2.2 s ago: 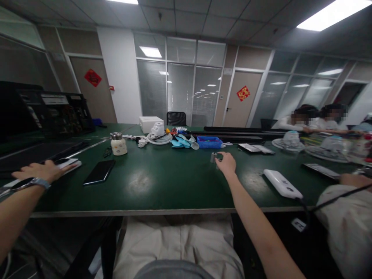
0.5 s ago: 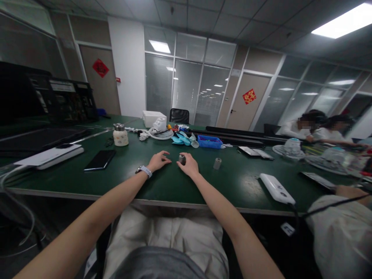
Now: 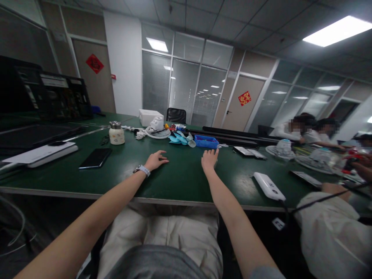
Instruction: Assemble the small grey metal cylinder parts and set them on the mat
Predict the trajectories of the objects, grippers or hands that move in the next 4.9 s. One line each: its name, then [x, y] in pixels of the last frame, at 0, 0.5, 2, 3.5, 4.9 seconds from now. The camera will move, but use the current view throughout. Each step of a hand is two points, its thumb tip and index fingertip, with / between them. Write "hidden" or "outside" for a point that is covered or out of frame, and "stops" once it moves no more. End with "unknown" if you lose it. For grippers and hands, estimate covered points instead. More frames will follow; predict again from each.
small grey metal cylinder: [194, 158] [208, 157] stops
small grey metal cylinder: [214, 162] [214, 162] hidden [178, 161] [214, 163]
left hand: [169, 162]/[167, 153] [161, 149]/[160, 151] [163, 151]/[162, 154] [178, 154]/[178, 152] [160, 151]/[159, 151]
right hand: [203, 157]/[205, 153] [164, 161]/[167, 160] [210, 152]/[209, 152] [173, 165]/[177, 154] [164, 161]/[167, 160]

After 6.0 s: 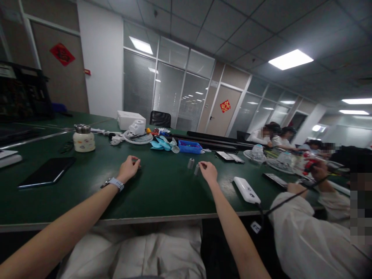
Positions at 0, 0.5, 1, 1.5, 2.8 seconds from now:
small grey metal cylinder: [191, 164] [191, 164] [191, 164] [190, 164] [158, 165]
left hand: [140, 160]/[138, 159] [140, 160]/[138, 160] [140, 161]/[138, 160] [141, 162]/[140, 160] [146, 169]/[142, 162]
right hand: [200, 164]/[199, 164] [201, 164]/[200, 165] [200, 165]/[199, 165] [188, 161]/[192, 159] [155, 169]/[157, 162]

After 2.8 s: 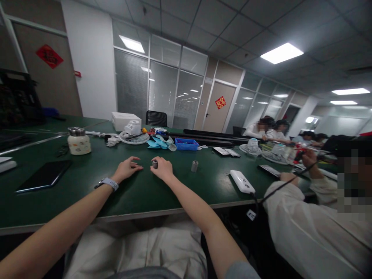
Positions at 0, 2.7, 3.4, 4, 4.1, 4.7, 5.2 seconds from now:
small grey metal cylinder: [155, 164] [189, 160] stops
small grey metal cylinder: [194, 166] [194, 166] [194, 166] [194, 166] [194, 166] [164, 166] [162, 165]
right hand: [152, 167]/[154, 161] [200, 154]/[199, 154] [190, 153]/[190, 152] [194, 157]/[194, 151] [195, 163]/[194, 157] [159, 166]/[160, 162] [159, 166]/[161, 162]

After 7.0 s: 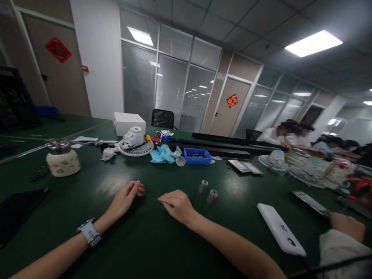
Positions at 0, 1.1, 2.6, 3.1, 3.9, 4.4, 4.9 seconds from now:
small grey metal cylinder: [203, 187] [203, 187] [169, 206] [175, 201] [199, 188] stops
left hand: [140, 184]/[142, 188] [142, 186]/[143, 189] [168, 198]/[162, 188] [152, 203]/[152, 193] [142, 187]/[143, 188] stops
right hand: [165, 203]/[156, 201] [216, 193]/[212, 189] [162, 214]/[168, 195] [172, 206]/[174, 194] [143, 212]/[144, 205] [151, 203]/[150, 198] [153, 203]/[148, 200]

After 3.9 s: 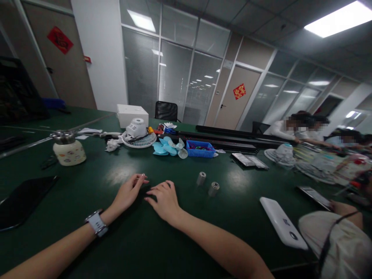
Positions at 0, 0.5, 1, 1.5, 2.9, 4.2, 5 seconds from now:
right hand: [145, 200]/[147, 194] [153, 192]/[152, 188] [155, 192]/[151, 189] [156, 192]/[153, 187] [209, 189]/[202, 183] [208, 168]/[206, 166] [222, 166]/[220, 162]

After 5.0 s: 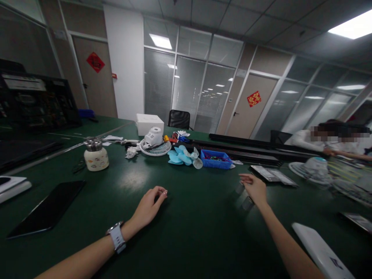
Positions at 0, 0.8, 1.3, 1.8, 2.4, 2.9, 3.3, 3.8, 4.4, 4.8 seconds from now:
small grey metal cylinder: [248, 203] [243, 203] [192, 207] [189, 206] [182, 201] [199, 201] [247, 202] stops
tiny dark metal part: hidden hidden hidden hidden [167, 203] [161, 202] [161, 202] [158, 201] [244, 192] [248, 193]
left hand: [166, 194]/[167, 193] [170, 195]/[170, 191] [187, 197]/[191, 194] [184, 195]/[183, 193] [166, 202]/[163, 198] [158, 188]/[156, 185] [157, 187]/[155, 183] [155, 186]/[155, 185] [157, 192]/[159, 191] [158, 192]/[158, 191]
right hand: [243, 181]/[240, 176] [232, 203]/[232, 196] [179, 207]/[182, 202] [179, 208]/[181, 200] [178, 208]/[180, 198] [196, 208]/[196, 198] [245, 203]/[248, 191] [159, 208]/[155, 201] [246, 193]/[246, 190] [250, 194]/[250, 192]

